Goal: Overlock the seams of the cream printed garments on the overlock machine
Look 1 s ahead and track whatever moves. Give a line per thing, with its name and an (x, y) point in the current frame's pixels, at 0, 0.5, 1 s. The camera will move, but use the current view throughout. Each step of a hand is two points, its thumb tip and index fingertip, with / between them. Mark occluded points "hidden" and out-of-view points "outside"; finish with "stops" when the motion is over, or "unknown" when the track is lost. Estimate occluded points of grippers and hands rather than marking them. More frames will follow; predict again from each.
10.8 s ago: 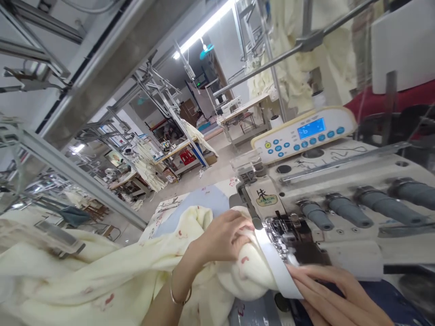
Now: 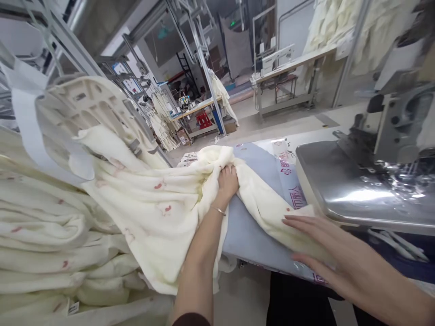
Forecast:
cream printed garment: (194, 208) (200, 209) (214, 218)
left hand: (241, 174)/(237, 167) (333, 299)/(280, 239) (337, 266)/(369, 228)
right hand: (304, 245)/(289, 220) (320, 226)/(314, 228) outside/(390, 237)

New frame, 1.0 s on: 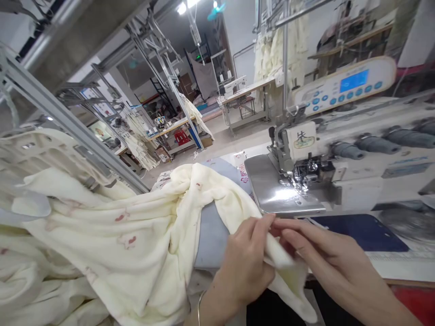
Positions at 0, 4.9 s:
cream printed garment: (167, 235) (217, 183)
left hand: (263, 254)/(271, 220) (304, 228)/(296, 222)

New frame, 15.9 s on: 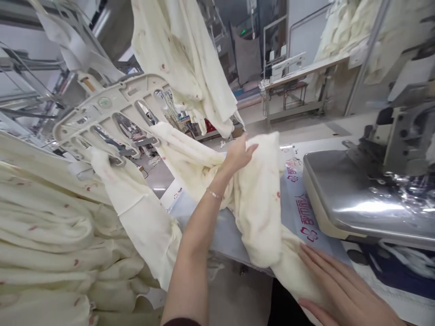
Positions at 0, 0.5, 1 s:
cream printed garment: (245, 195) (253, 196) (265, 199)
left hand: (254, 146)/(253, 140) (257, 238)/(257, 225) (264, 234)/(273, 214)
right hand: (309, 294)/(301, 254) (289, 243)/(275, 228) (372, 289)/(357, 254)

